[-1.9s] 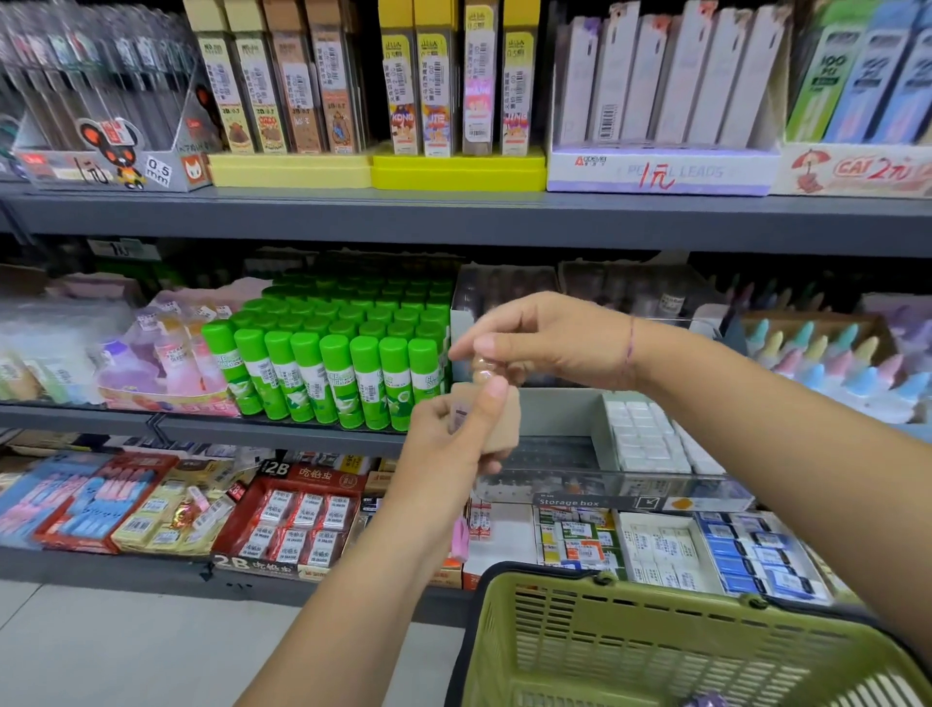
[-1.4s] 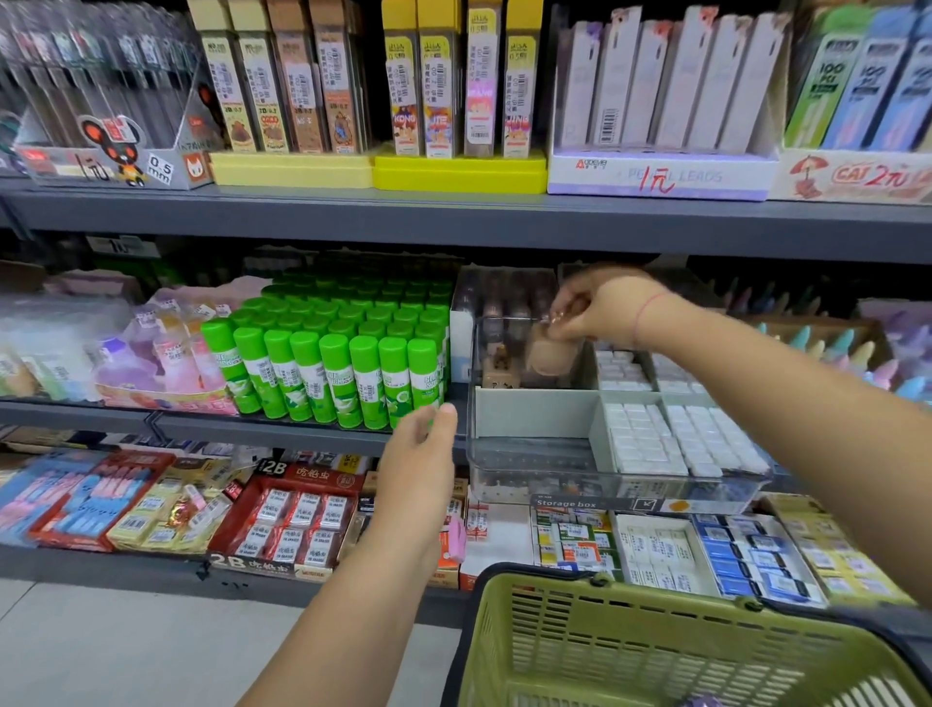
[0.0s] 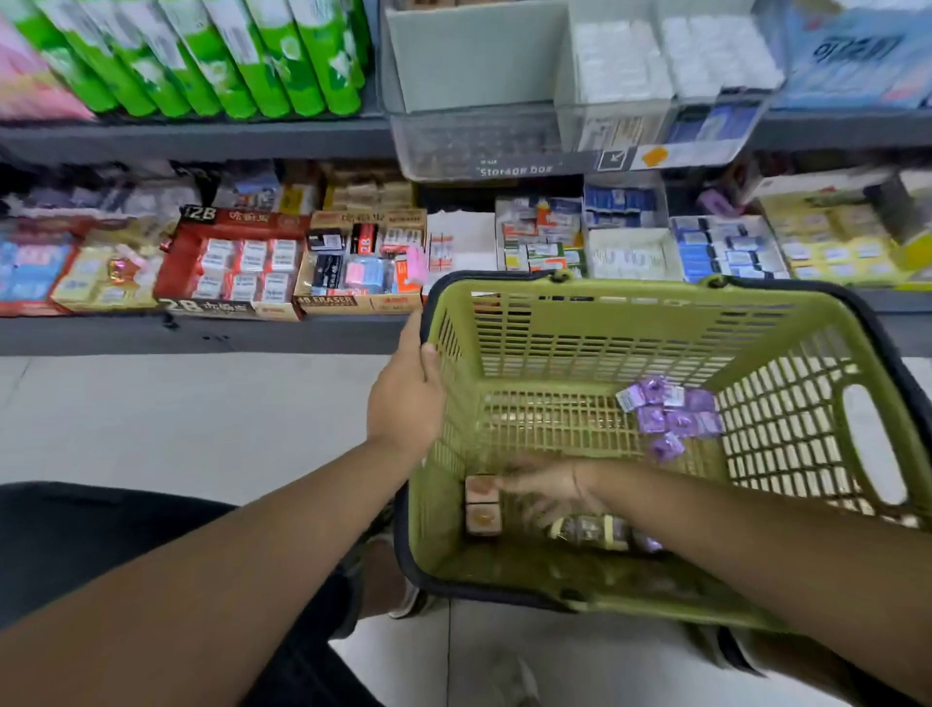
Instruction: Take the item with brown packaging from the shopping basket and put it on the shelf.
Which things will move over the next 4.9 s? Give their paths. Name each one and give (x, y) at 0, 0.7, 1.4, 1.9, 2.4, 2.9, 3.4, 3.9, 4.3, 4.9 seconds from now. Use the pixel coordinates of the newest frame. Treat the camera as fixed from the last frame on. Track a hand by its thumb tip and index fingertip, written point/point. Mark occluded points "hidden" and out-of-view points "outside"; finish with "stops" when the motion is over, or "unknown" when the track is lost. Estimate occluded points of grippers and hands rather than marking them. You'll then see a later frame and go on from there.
beige sharpener with pink bear: (482, 488) (472, 483) (600, 155) outside outside outside outside (425, 6) outside outside
beige sharpener with orange bear: (484, 519) (472, 517) (568, 224) outside outside (360, 27) (365, 23) (369, 47) outside outside
left hand: (426, 339)/(413, 301) (432, 342)/(421, 312) (630, 267)/(580, 143) outside outside outside/(390, 47) outside/(367, 24) (353, 1)/(371, 33) outside (376, 65)/(365, 80)
right hand: (485, 486)/(497, 465) (457, 501)/(458, 471) (599, 164)/(535, 193) outside outside outside outside outside/(426, 16) outside outside

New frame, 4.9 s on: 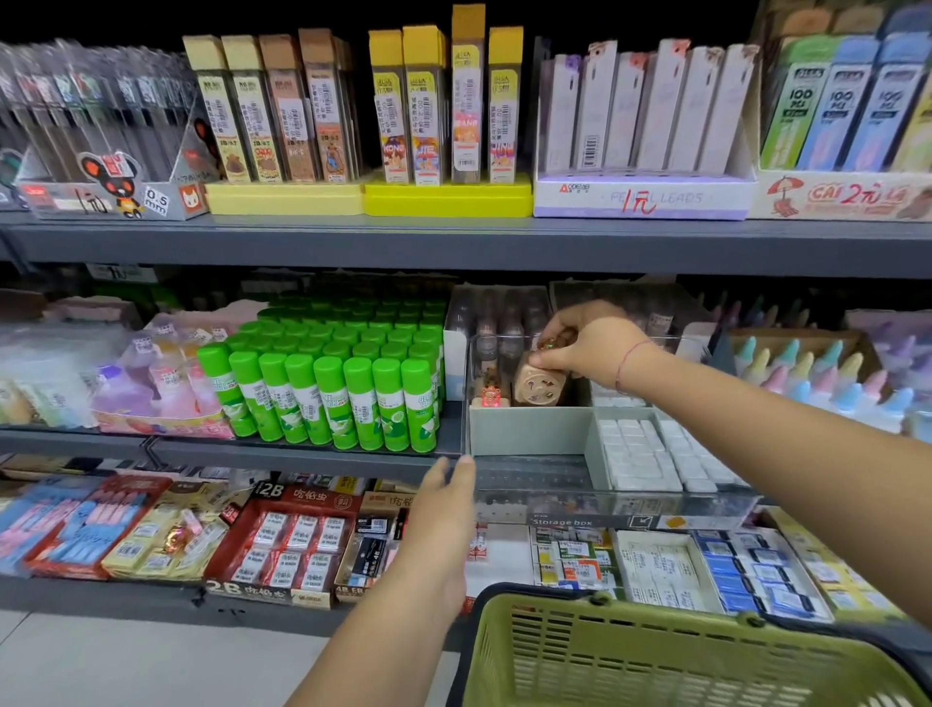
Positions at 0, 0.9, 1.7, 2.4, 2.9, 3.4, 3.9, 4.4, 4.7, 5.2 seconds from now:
amber sharpener with cream cap: hidden hidden outside outside outside (622, 456) (584, 364) (559, 390) (558, 388) (567, 398)
amber sharpener with cream cap: hidden hidden outside outside outside (613, 473) (506, 403) (479, 396) (480, 399) (501, 407)
amber sharpener with cream cap: hidden hidden hidden outside outside (591, 497) (488, 433) (462, 425) (462, 426) (482, 440)
left hand: (463, 451)/(448, 444) (480, 507)/(495, 531) (489, 683)/(452, 619) (486, 682)/(455, 622) (614, 674)/(553, 599) (616, 452)/(633, 463) (501, 378)/(515, 392) (474, 371)/(484, 379) (474, 373)/(484, 383) (499, 380)/(508, 401)
right hand: (527, 362)/(540, 348) (584, 404)/(582, 403) outside outside outside (613, 539)/(576, 434) (574, 376)/(576, 340) (556, 397)/(564, 384) (561, 393)/(558, 391) (529, 362)/(516, 344)

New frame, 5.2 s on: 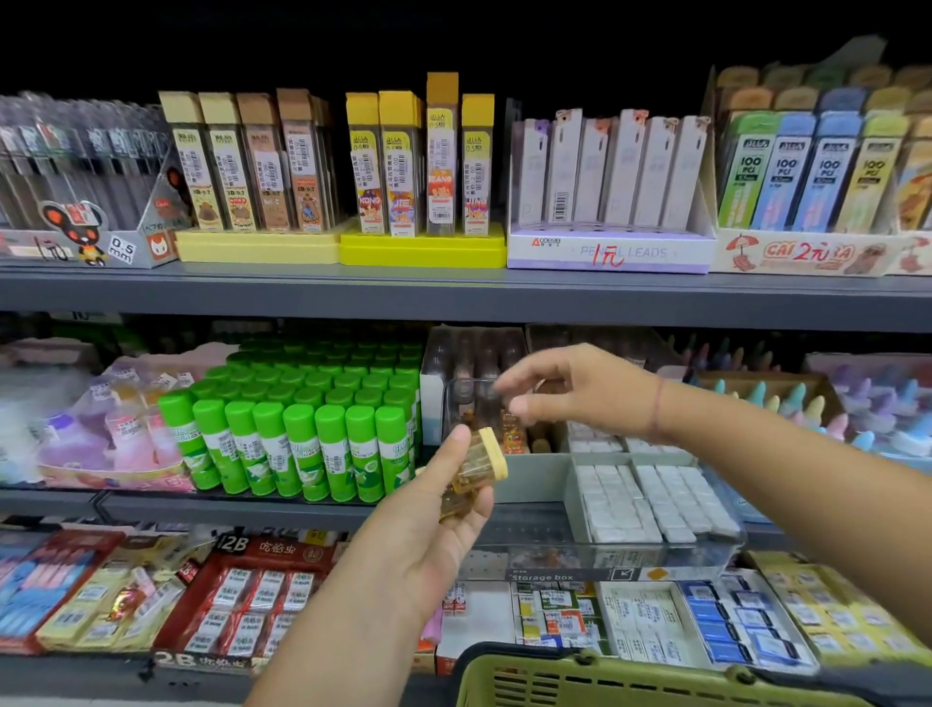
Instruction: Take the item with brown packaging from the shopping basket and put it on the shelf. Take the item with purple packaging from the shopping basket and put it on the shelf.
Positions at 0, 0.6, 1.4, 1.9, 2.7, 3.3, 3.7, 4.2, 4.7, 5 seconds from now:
amber sharpener with cream cap: (476, 462) (528, 412) (551, 419) (548, 432) stops
amber sharpener with cream cap: (457, 496) (456, 489) (452, 487) (457, 487) (552, 402) (546, 415) (548, 415) (567, 434) stops
left hand: (475, 433)/(484, 453) (452, 445)/(470, 461) (450, 450)/(463, 465) (454, 452)/(470, 465) (435, 440)/(430, 438) (465, 501)/(462, 505) (464, 500)/(458, 502) (472, 624)/(465, 627) outside/(434, 682) outside/(435, 685)
right hand: (505, 412)/(492, 392) (531, 432)/(519, 400) (539, 440)/(545, 421) (534, 420)/(547, 426) (546, 418)/(538, 375) (539, 418)/(529, 395) (540, 422)/(539, 398) (643, 635)/(651, 646) outside outside

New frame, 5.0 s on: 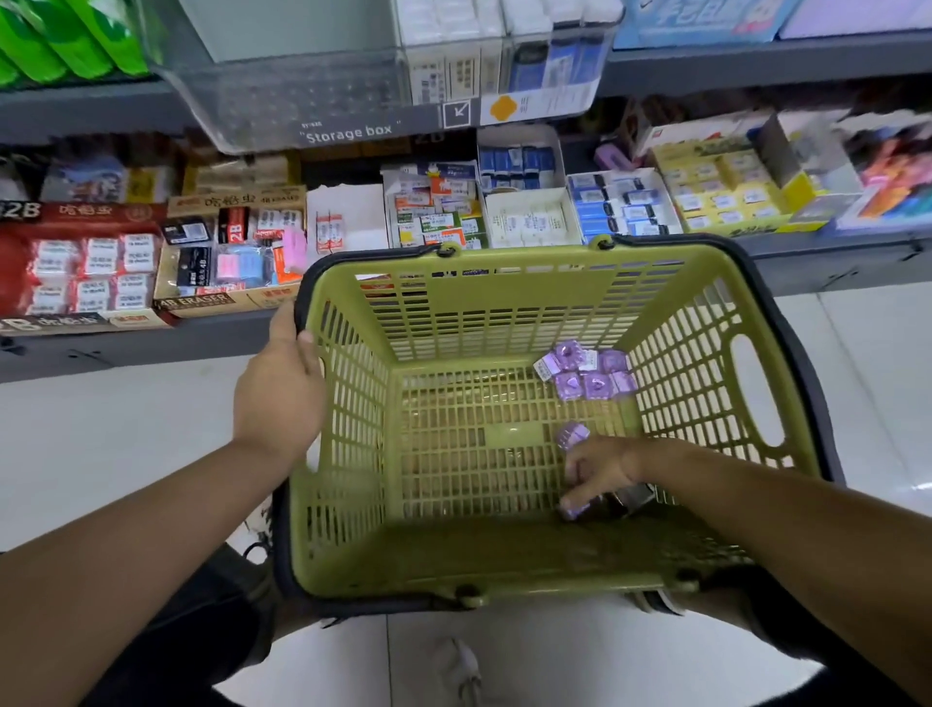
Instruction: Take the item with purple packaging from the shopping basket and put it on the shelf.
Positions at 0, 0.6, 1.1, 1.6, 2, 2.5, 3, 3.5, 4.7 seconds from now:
purple rectangular box sharpener: (577, 506) (541, 475) outside outside outside outside (329, 7) outside (346, 7)
left hand: (302, 332)/(288, 296) (301, 328)/(286, 295) (283, 233)/(258, 222) (136, 21)/(167, 24) (179, 66)/(193, 60) (181, 72)/(193, 61) (181, 69)/(193, 63) (184, 70)/(196, 63) (175, 60)/(194, 60)
right hand: (561, 508)/(572, 488) (538, 481)/(541, 468) (438, 59)/(423, 91) outside (339, 6)/outside (349, 7)/outside (334, 26)/outside outside outside

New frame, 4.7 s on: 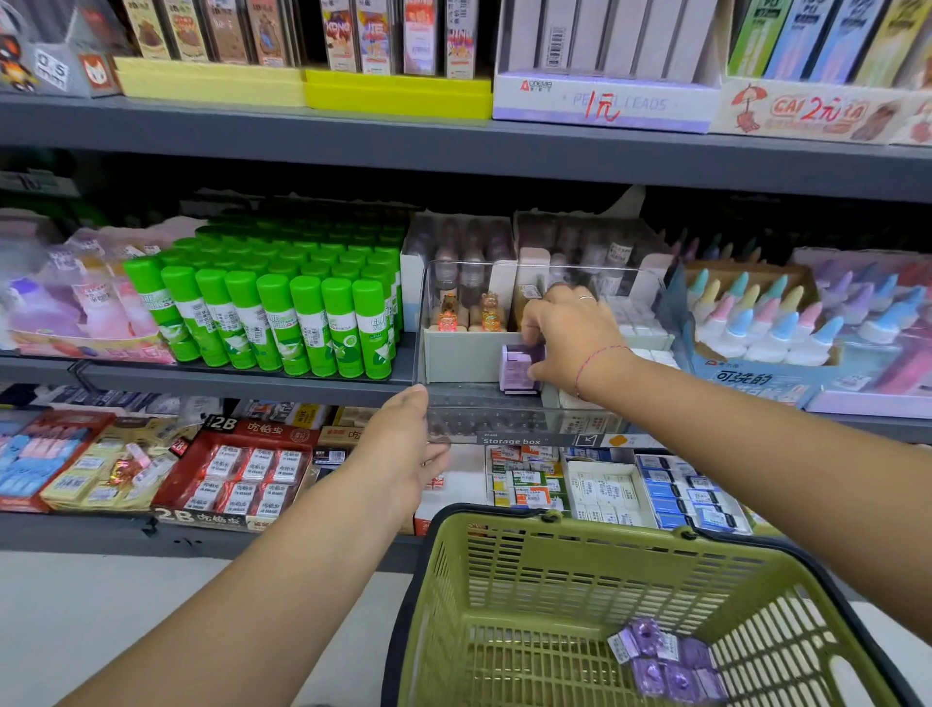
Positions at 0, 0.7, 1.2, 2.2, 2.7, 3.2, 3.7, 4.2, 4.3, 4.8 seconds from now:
black rectangular box sharpener: outside outside outside (637, 592) (527, 374) (524, 384) stops
left hand: (419, 389)/(425, 386) (421, 435)/(432, 452) (428, 576)/(410, 530) (381, 454)/(355, 465) (438, 376)/(423, 353) (425, 371)/(415, 376) (448, 547)/(423, 529) (440, 547)/(418, 537) stops
right hand: (530, 365)/(525, 343) (566, 393)/(581, 398) outside (622, 599)/(602, 559) (523, 372)/(526, 343) (520, 389)/(540, 364) outside/(661, 666) outside (647, 706)/(672, 671) (631, 673)/(678, 669)

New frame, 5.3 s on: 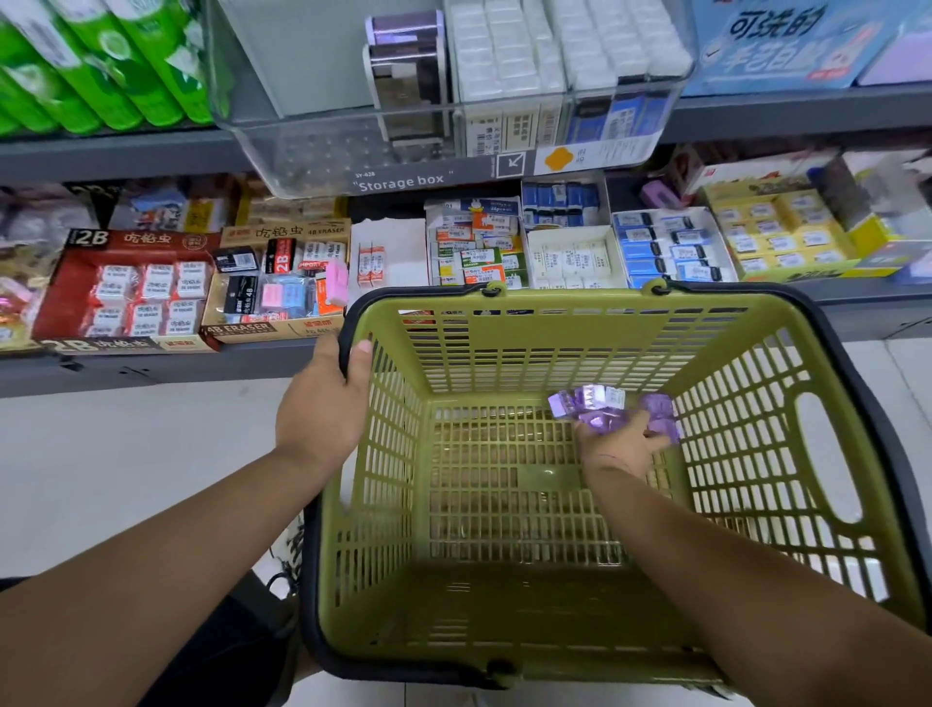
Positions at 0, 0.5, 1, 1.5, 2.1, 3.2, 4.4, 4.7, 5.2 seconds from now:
small purple sharpener: hidden hidden (513, 303) hidden outside (268, 94) (272, 105) (268, 104) (218, 85)
bunch of small purple sharpeners: (601, 414) (590, 427) hidden hidden outside outside outside outside outside
small purple sharpener: hidden hidden hidden outside (144, 78) (163, 98) (159, 100) (129, 76) (200, 19)
left hand: (360, 337)/(343, 332) (361, 338)/(343, 331) (467, 217)/(545, 268) outside (134, 36)/(144, 52) (161, 61)/(174, 79) (162, 66)/(168, 80) (113, 38)/(147, 70) (116, 5)/(188, 63)
right hand: (579, 426)/(622, 418) (571, 428)/(590, 421) (444, 376)/(430, 287) outside (227, 23)/outside (285, 106)/(286, 57) (286, 106)/(292, 82) (256, 84)/(282, 68) (179, 52)/outside

